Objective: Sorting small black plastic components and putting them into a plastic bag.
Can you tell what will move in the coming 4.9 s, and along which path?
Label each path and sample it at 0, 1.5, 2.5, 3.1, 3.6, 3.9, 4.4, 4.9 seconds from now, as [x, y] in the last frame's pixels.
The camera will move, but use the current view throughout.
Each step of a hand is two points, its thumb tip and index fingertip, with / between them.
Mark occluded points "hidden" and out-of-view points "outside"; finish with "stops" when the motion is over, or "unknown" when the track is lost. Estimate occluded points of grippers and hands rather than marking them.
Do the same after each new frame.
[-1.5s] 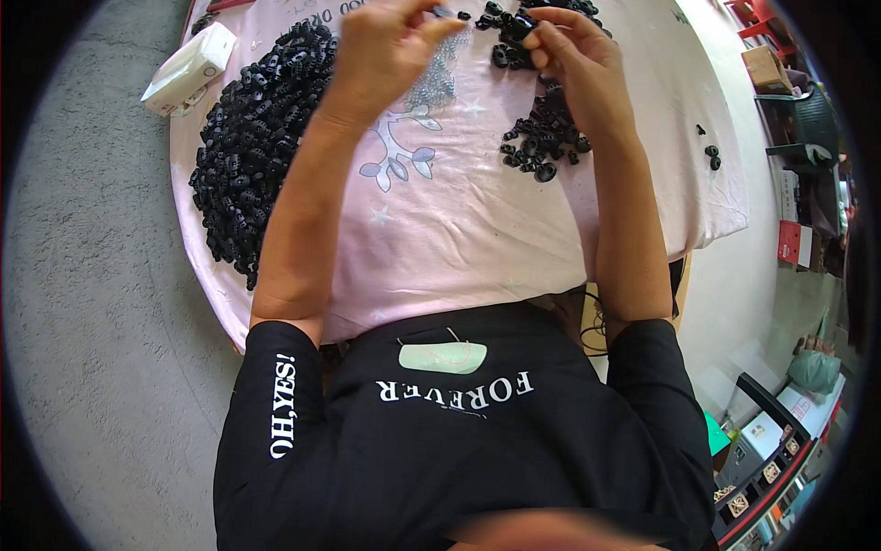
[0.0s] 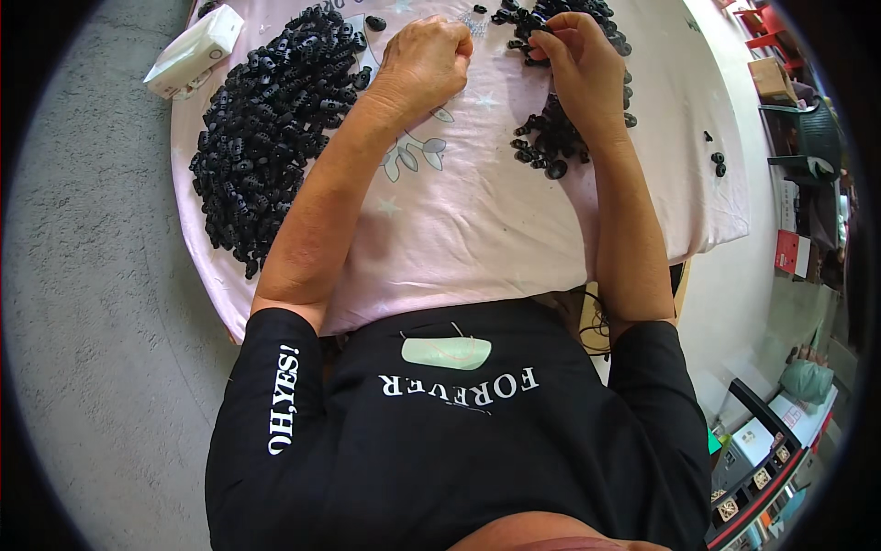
black oval plastic housing: [541, 34] [533, 33] [515, 42] [520, 39] [518, 38] [521, 41] [562, 22] [559, 26]
left hand: [458, 52]/[462, 50] [478, 68]/[466, 53] [498, 31]/[500, 30] [500, 25]/[502, 26] [495, 29]/[499, 30] [506, 35]/[507, 35] [519, 80]/[521, 73] [509, 118]/[502, 105]
right hand: [538, 35]/[547, 26] [543, 33]/[534, 27] [526, 40]/[513, 38] [533, 38]/[520, 35] [531, 38]/[518, 33] [531, 40]/[517, 35] [571, 22]/[562, 18] [584, 30]/[573, 23]

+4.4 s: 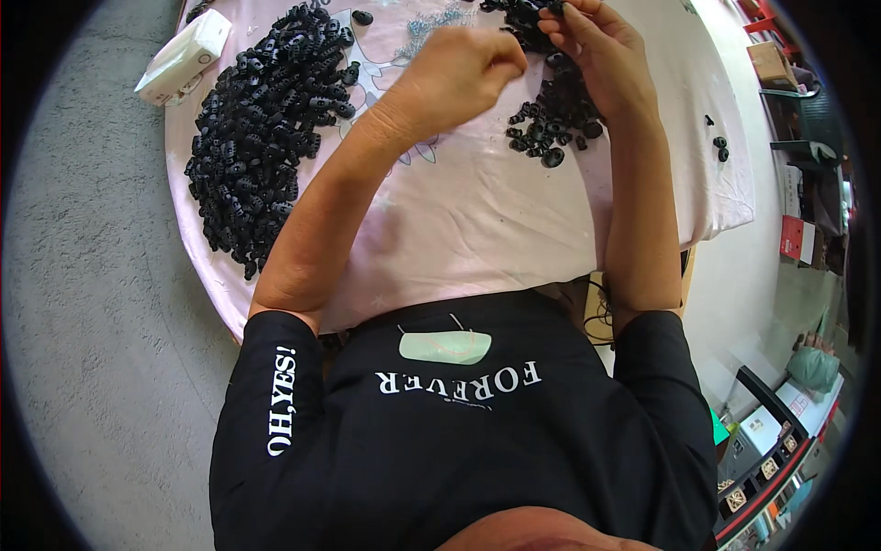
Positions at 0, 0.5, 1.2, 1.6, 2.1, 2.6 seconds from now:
black oval plastic housing: [555, 8] [551, 12] [514, 26] stops
left hand: [513, 67]/[515, 61] [504, 107]/[497, 94] [481, 32]/[489, 23] [488, 25]/[499, 20] [487, 20]/[493, 17] [486, 22]/[491, 22]
right hand: [563, 8]/[554, 4] [576, 15]/[565, 9] [528, 24]/[512, 19] stops

